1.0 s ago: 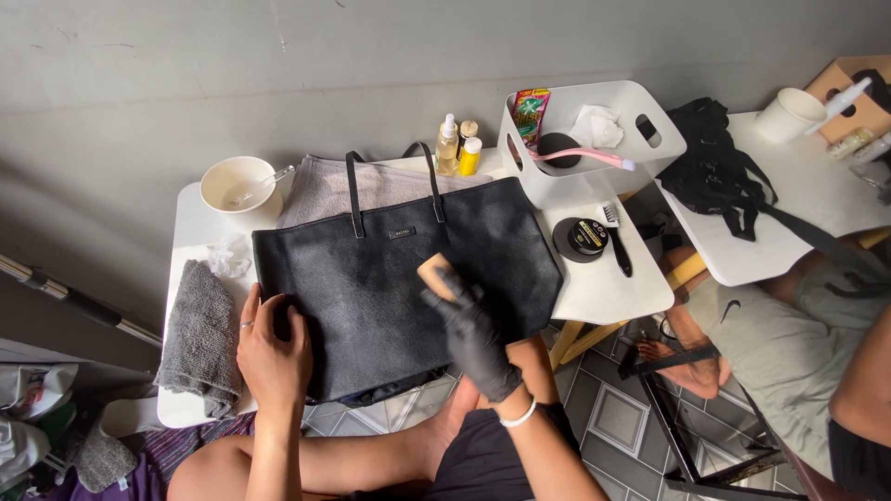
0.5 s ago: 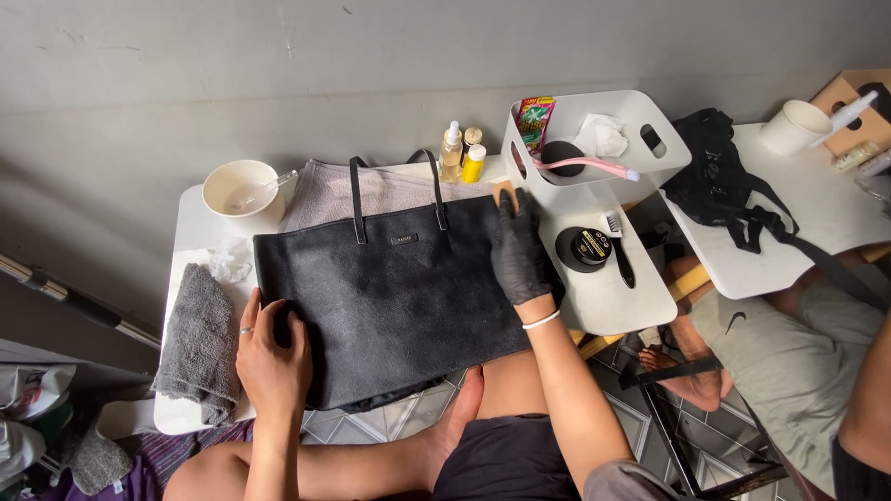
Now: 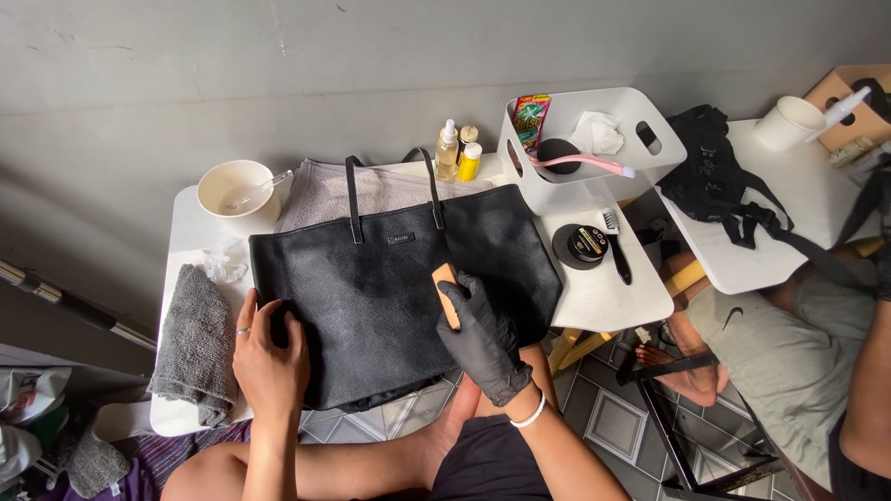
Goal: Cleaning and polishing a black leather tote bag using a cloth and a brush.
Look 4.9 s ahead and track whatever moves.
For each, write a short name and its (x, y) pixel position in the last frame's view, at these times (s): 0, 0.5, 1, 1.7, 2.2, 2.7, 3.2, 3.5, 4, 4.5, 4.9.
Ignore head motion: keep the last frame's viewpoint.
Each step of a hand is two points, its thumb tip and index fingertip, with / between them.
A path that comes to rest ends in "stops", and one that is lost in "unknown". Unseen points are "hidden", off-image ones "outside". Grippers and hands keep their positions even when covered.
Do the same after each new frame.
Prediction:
small wooden brush: (448, 294) (421, 232) (389, 252) (359, 256) (335, 226) (328, 317) (259, 263) (279, 350) (265, 278) (324, 372) (294, 258)
left hand: (291, 321)/(279, 308) (290, 322)/(277, 310) (288, 324)/(275, 313) (283, 327)/(275, 312) (284, 327)/(276, 314) (274, 328)/(262, 307) (263, 326)/(217, 301) (245, 347)/(220, 295) (254, 347)/(214, 299) (243, 341)/(241, 292) (266, 325)/(248, 297)
right hand: (446, 322)/(441, 283) (423, 245)/(426, 221) (388, 262)/(392, 230) (362, 272)/(362, 245) (334, 240)/(337, 220) (330, 338)/(325, 305) (260, 281)/(256, 260) (284, 378)/(278, 357) (272, 293)/(270, 284) (330, 396)/(322, 373) (292, 283)/(288, 266)

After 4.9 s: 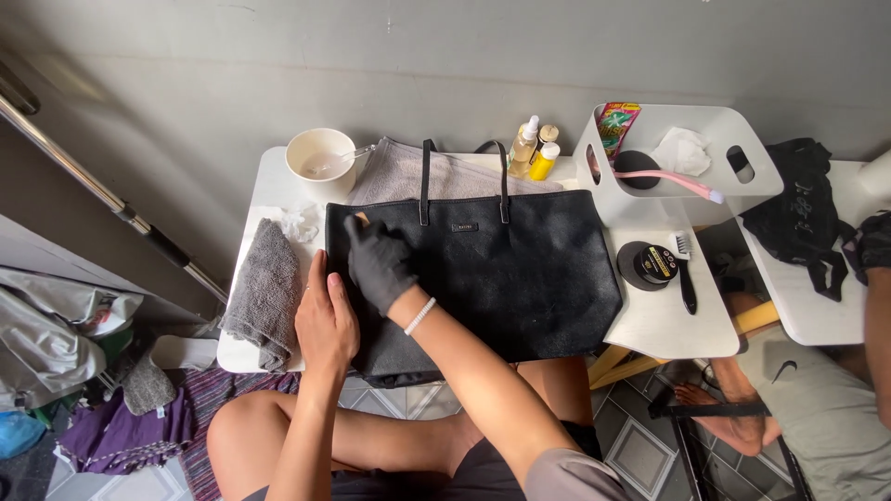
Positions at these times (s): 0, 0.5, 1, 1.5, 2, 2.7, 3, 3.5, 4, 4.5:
small wooden brush: (362, 224) (426, 327) (420, 212) (495, 322) (457, 218) (500, 246) (501, 239) (527, 268) (541, 271) (546, 224)
left hand: (333, 281)/(320, 253) (343, 278)/(319, 256) (351, 281)/(325, 255) (361, 285)/(327, 254) stops
right hand: (356, 248)/(356, 231) (430, 357)/(433, 321) (411, 227)/(415, 213) (491, 336)/(499, 313) (448, 231)/(452, 217) (491, 256)/(505, 240) (492, 252)/(504, 232) (519, 279)/(531, 268) (532, 287)/(545, 262) (536, 234)/(547, 216)

